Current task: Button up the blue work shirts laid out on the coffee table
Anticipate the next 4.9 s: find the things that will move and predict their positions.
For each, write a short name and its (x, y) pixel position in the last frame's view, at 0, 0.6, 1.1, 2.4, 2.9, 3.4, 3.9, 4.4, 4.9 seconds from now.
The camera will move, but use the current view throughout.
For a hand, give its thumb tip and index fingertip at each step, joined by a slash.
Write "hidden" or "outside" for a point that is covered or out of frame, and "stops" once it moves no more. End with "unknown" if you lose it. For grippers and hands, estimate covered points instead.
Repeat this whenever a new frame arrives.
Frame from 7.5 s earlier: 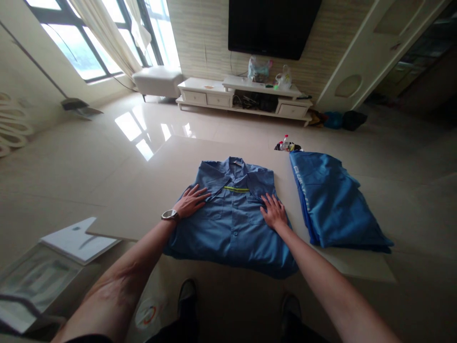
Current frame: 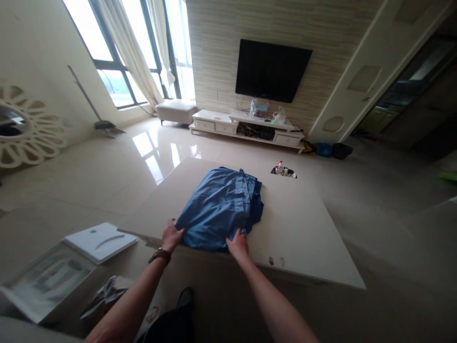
blue work shirt with yellow stripe: (218, 206) (190, 187) (190, 180) (183, 180) (194, 175) (240, 234) outside (278, 303) (345, 145)
stack of folded blue shirts: (228, 212) (198, 195) (199, 188) (186, 185) stops
left hand: (186, 227)/(177, 218) (194, 219)/(189, 209) (194, 207)/(189, 202) (188, 206)/(186, 197) (170, 169)/(173, 167) (257, 183)/(250, 192) outside (218, 197)/(228, 191) (218, 120)/(235, 106)
right hand: (227, 237)/(238, 227) (239, 269)/(237, 250) (233, 267)/(228, 256) (235, 266)/(230, 260) (239, 260)/(234, 253) (240, 229)/(246, 213) outside (419, 185)/(423, 188) outside

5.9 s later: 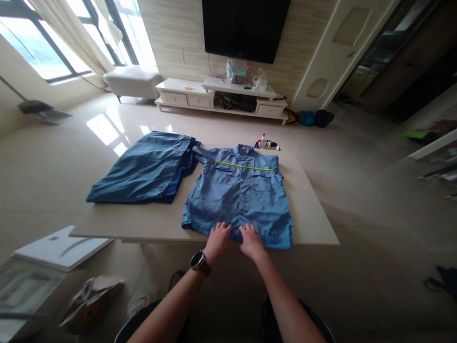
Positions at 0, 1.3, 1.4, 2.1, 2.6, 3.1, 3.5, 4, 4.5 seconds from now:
left hand: (228, 240)/(232, 232) (235, 227)/(235, 230) (235, 228)/(235, 229) (230, 229)/(229, 235) (221, 238)/(220, 237) (222, 248)/(226, 236) (225, 251)/(220, 253) (226, 250)/(220, 253) (226, 243)/(220, 247)
right hand: (239, 245)/(238, 235) (237, 227)/(237, 230) (237, 226)/(237, 229) (241, 221)/(243, 224) (239, 243)/(237, 244) (237, 242)/(230, 227) (236, 239)/(233, 234) (243, 233)/(238, 230) (245, 229)/(241, 230)

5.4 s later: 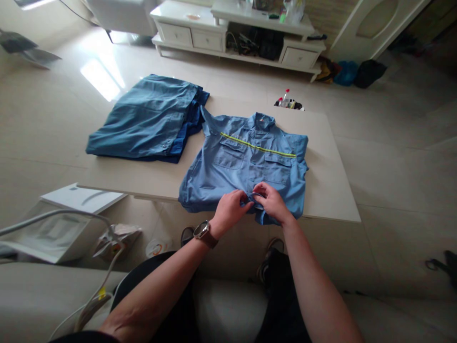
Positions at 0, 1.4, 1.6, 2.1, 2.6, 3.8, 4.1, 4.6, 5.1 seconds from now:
left hand: (251, 204)/(247, 203) (243, 209)/(244, 213) (243, 209)/(244, 214) (243, 208)/(244, 213) (243, 202)/(247, 205) (231, 207)/(228, 200) (231, 211)/(224, 204) (247, 202)/(247, 203) (245, 201)/(246, 207)
right hand: (253, 196)/(254, 192) (250, 200)/(247, 199) (250, 200)/(248, 199) (252, 200)/(250, 198) (249, 202)/(247, 195) (256, 202)/(252, 199) (255, 200)/(255, 199) (251, 200)/(251, 203) (252, 200)/(249, 202)

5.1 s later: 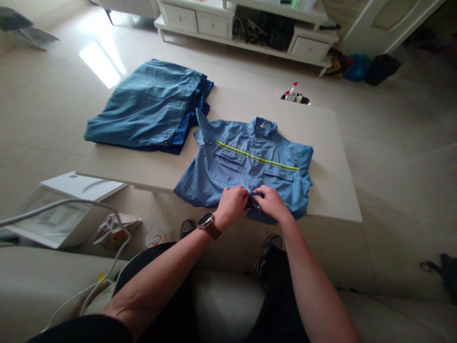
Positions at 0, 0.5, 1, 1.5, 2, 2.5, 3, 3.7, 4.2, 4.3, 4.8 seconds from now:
blue work shirt with yellow stripe: (251, 171) (251, 172) (251, 175) (250, 176) (249, 179) (249, 180) (249, 180) (249, 182) (248, 186) stops
left hand: (247, 196)/(247, 202) (245, 198)/(248, 203) (243, 204)/(244, 197) (243, 207)/(242, 203) (249, 200)/(247, 195) (250, 200)/(249, 196) (248, 196)/(253, 195) (246, 203)/(251, 202) (241, 208)/(245, 197) (241, 208)/(246, 198) (245, 203)/(243, 197)
right hand: (253, 195)/(250, 197) (255, 193)/(254, 193) (257, 204)/(254, 193) (252, 197)/(250, 193) (253, 197)/(252, 192) (254, 197)/(253, 190) (257, 195)/(254, 189) (259, 195)/(255, 191) (253, 200)/(252, 196) (251, 199)/(252, 195) (257, 192)/(258, 192)

